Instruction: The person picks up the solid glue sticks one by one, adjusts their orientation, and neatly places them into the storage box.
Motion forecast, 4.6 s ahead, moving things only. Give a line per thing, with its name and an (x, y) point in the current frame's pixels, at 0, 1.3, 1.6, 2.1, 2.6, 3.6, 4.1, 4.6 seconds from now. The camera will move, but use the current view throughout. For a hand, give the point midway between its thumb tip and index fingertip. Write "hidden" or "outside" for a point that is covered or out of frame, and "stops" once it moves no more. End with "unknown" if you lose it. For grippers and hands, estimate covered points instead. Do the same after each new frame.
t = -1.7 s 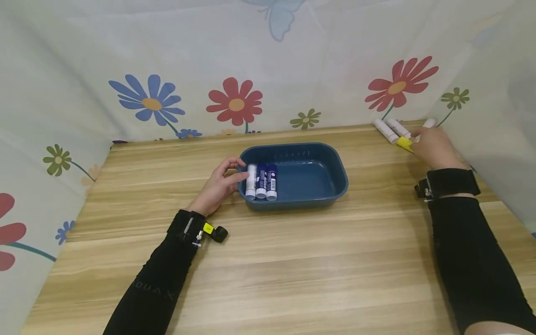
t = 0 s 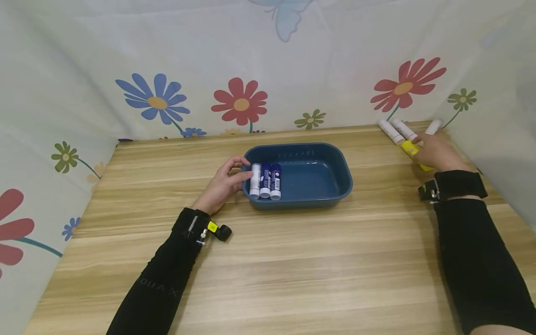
yellow glue stick: (416, 154) (394, 138) (391, 136) (388, 136) (386, 137) (380, 136) (371, 137) (366, 138)
right hand: (414, 150) (393, 133) (390, 132) (386, 131) (385, 131) (377, 131) (368, 133) (363, 134)

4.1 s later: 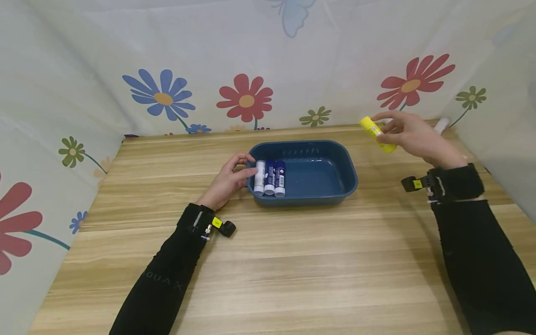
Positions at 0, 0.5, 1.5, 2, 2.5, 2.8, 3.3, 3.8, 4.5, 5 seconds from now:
yellow glue stick: (378, 135) (373, 136) (365, 139) (364, 140) (360, 142) (357, 142) (348, 146) (342, 150) (326, 151) (318, 156)
right hand: (375, 131) (370, 132) (362, 135) (360, 136) (356, 137) (353, 138) (346, 142) (340, 146) (324, 148) (314, 156)

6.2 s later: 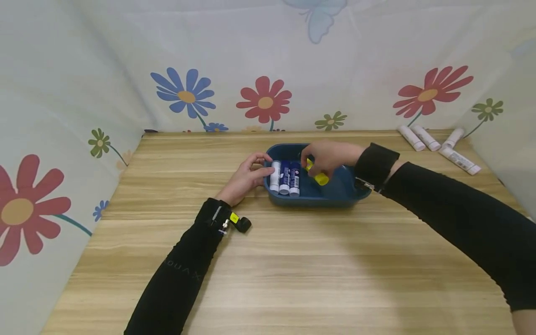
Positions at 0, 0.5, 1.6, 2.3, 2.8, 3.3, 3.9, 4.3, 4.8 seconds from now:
yellow glue stick: (316, 172) (314, 176) (306, 180) stops
right hand: (310, 172) (307, 176) (310, 172) (312, 169) (345, 129) (397, 118) (410, 123) (413, 125) (410, 128)

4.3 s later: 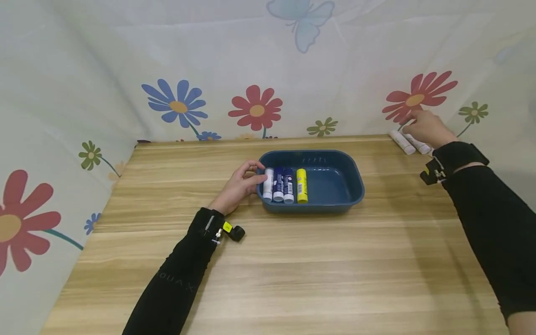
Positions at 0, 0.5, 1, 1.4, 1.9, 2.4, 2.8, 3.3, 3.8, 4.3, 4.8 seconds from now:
white glue stick: (402, 141) (402, 141) (402, 141) (403, 142) (403, 143) (400, 143) (399, 143) (395, 139) (392, 135) (386, 138) (385, 135)
right hand: (402, 128) (399, 132) (398, 132) (396, 134) (393, 136) (394, 139) (391, 139) (387, 134) (386, 131) (382, 133) (380, 132)

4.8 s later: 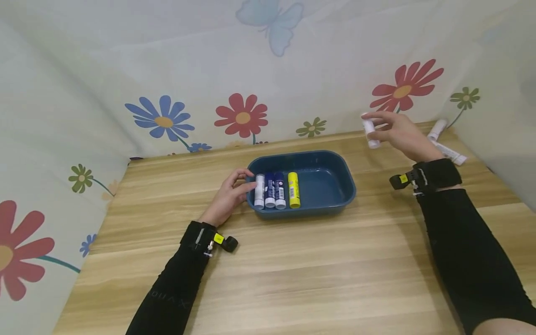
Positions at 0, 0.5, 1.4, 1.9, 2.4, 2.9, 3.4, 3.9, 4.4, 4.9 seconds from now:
white glue stick: (370, 131) (363, 129) (350, 129) (339, 134) (332, 139) (328, 142) (320, 149) (312, 155) (311, 155) (305, 166)
right hand: (367, 128) (360, 126) (349, 128) (338, 134) (331, 137) (326, 142) (318, 148) (310, 153) (309, 154) (300, 163)

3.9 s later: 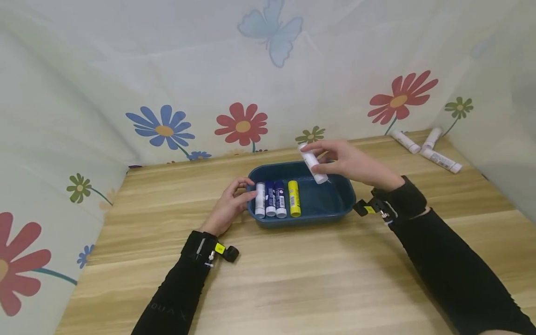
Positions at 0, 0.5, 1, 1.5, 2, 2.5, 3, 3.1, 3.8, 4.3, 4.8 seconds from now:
white glue stick: (312, 163) (311, 164) (306, 174) (305, 187) (307, 195) (301, 198) stops
right hand: (311, 162) (309, 162) (301, 171) (300, 186) (301, 192) (301, 190) (301, 192) (301, 191) (302, 189) (303, 173) (316, 146)

